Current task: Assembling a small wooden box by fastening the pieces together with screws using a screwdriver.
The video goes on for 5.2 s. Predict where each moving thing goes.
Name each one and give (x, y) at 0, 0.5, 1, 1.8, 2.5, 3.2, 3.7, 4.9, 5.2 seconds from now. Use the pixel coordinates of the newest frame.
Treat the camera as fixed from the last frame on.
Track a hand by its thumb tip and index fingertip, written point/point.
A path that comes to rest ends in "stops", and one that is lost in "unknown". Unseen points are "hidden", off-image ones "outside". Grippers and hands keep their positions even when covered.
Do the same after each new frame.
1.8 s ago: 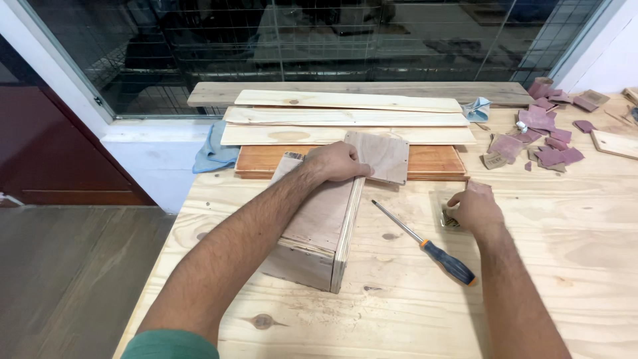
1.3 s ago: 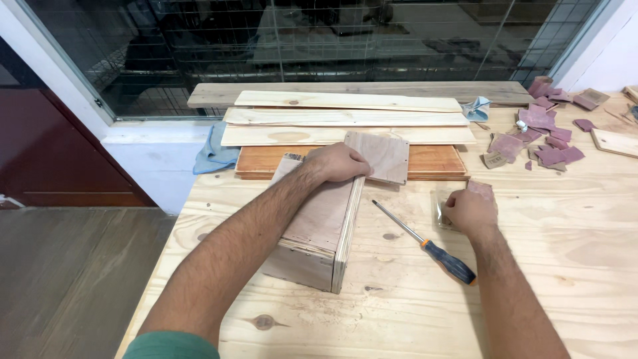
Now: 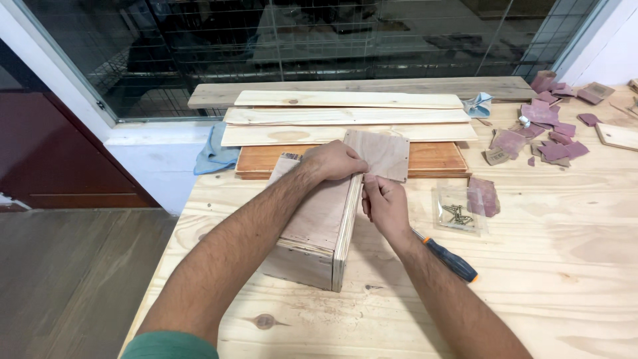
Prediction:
screwdriver with gray and orange handle: (430, 242) (430, 242) (430, 242) (430, 242) (428, 243) (451, 202) stops
left hand: (371, 170)/(363, 168) (372, 170)/(361, 170) (369, 169)/(359, 169) (368, 169)/(359, 170) (364, 167)/(354, 177) (363, 169)/(343, 168) (361, 169)/(343, 169) (362, 169)/(348, 178) (361, 169)/(346, 175)
right hand: (370, 176)/(361, 198) (372, 174)/(361, 193) (364, 183)/(362, 187) (365, 182)/(366, 191) (449, 277)/(454, 254) (498, 218)/(494, 202) (497, 218)/(495, 202) (504, 198)/(496, 205) (505, 199)/(501, 212)

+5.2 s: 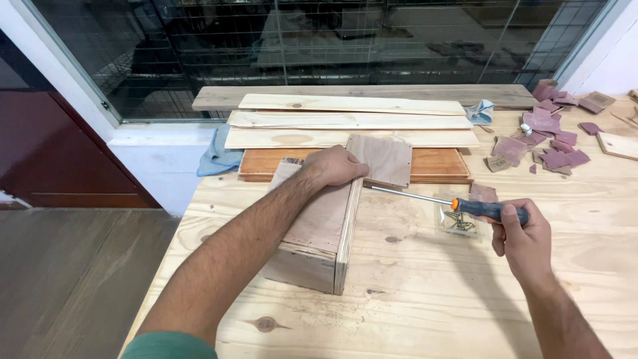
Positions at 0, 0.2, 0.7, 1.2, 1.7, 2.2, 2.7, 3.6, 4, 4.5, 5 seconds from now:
screwdriver with gray and orange handle: (453, 203) (453, 200) (451, 198) (448, 200) (446, 202) (447, 209) (447, 205) (443, 209) (442, 213) (436, 245) (424, 236)
left hand: (365, 172)/(351, 177) (367, 170)/(355, 181) (365, 171)/(348, 172) (367, 171)/(358, 180) (367, 171)/(356, 181) (367, 172)/(356, 182) (367, 171)/(354, 182) (367, 172)/(352, 182) (365, 173)/(358, 182) (368, 173)/(353, 181) (319, 189)/(305, 160)
right hand: (508, 204)/(504, 217) (505, 208)/(508, 204) (508, 209)/(506, 198) (505, 201)/(500, 216) (502, 204)/(497, 226) (483, 237)/(484, 208) (476, 225)/(477, 200) (471, 207)/(477, 224) (468, 231)/(466, 217) (456, 265)/(461, 247) (457, 242)/(458, 237)

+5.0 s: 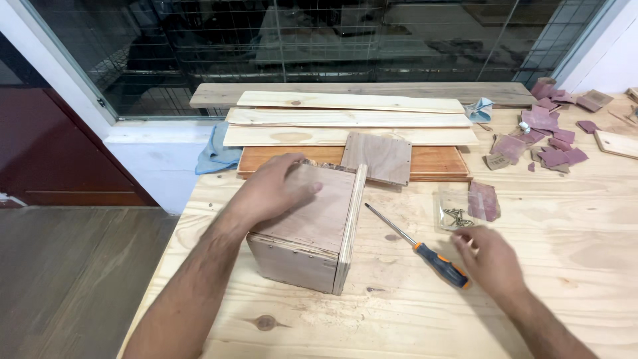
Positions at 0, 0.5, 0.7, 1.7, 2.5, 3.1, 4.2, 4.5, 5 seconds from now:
left hand: (319, 187)/(304, 158) (289, 218)/(279, 194) (283, 224)/(293, 214) (277, 224)/(279, 219) (271, 230)/(288, 219) (268, 233)/(286, 219) (278, 233)/(285, 224) (271, 226)/(281, 217) (267, 218)/(279, 212)
right hand: (456, 239)/(457, 235) (463, 220)/(461, 219) (464, 220)/(460, 220) (384, 239)/(378, 230) (366, 244)/(362, 241) (362, 236)/(364, 238) (413, 235)/(417, 233) (467, 263)/(480, 246) (448, 264)/(447, 244)

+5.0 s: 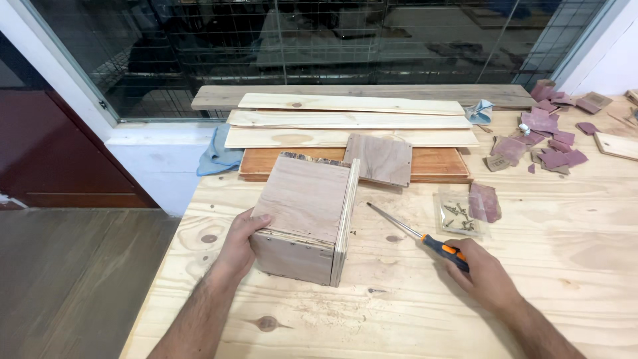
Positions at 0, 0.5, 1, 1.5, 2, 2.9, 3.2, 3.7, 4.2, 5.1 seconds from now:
screwdriver with gray and orange handle: (425, 238) (454, 251) (460, 257) (456, 256) (450, 260) (449, 250) (455, 242) (451, 247) (450, 247) (442, 247)
right hand: (448, 265)/(448, 246) (492, 267)/(485, 251) (495, 269)/(488, 254) (495, 267)/(488, 254) (489, 272)/(479, 257) (488, 250)/(469, 239) (502, 261)/(507, 236) (506, 258)/(505, 238) (510, 249)/(498, 249) (504, 254)/(497, 260)

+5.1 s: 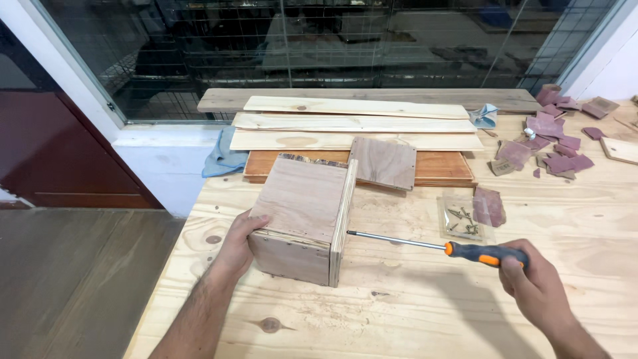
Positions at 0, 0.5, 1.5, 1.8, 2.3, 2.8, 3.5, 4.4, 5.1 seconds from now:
small plywood box: (302, 218) (302, 218) (302, 218) (301, 218) (302, 219) (303, 220) (309, 223) (327, 237) (349, 223)
screwdriver with gray and orange handle: (445, 248) (441, 249) (441, 265) (441, 258) (438, 267) (442, 266) (430, 244) stops
left hand: (267, 219)/(278, 213) (266, 219)/(276, 213) (267, 216)/(279, 210) (265, 215)/(277, 211) (267, 216)/(278, 213) (269, 216)/(282, 212) (294, 261)/(298, 242) (302, 221)/(307, 207) (327, 194)/(324, 189)
right hand: (507, 256)/(500, 262) (500, 251)/(483, 256) (479, 293)/(482, 266) (487, 270)/(477, 273) (469, 265)/(483, 291) (476, 275)/(458, 278) (444, 264)/(446, 250) (463, 214)/(462, 212) (367, 157)/(365, 156)

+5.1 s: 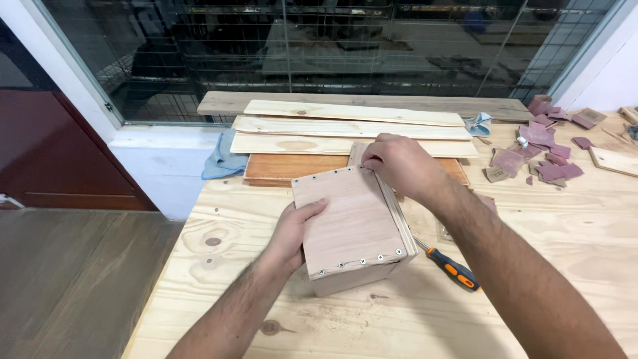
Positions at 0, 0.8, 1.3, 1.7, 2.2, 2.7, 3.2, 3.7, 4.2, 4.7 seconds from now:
screwdriver with gray and orange handle: (431, 252) (431, 252) (431, 252) (431, 252) (431, 252) (431, 241) (462, 107) (406, 99) (390, 99) (387, 101)
left hand: (330, 198)/(326, 194) (330, 193)/(327, 190) (333, 188)/(331, 187) (335, 187)/(332, 187) (329, 184)/(324, 179) (325, 186)/(330, 183) (325, 185)/(330, 180) (326, 186)/(330, 180) (329, 182)/(322, 174) (328, 182)/(320, 174)
right hand: (369, 163)/(367, 162) (350, 164)/(353, 160) (363, 162)/(369, 162) (364, 162)/(369, 160) (429, 213)/(443, 219) (458, 270)/(465, 253) (517, 51)/(547, 13) (425, 49)/(447, 9) (384, 56)/(400, 4) (380, 59)/(394, 6)

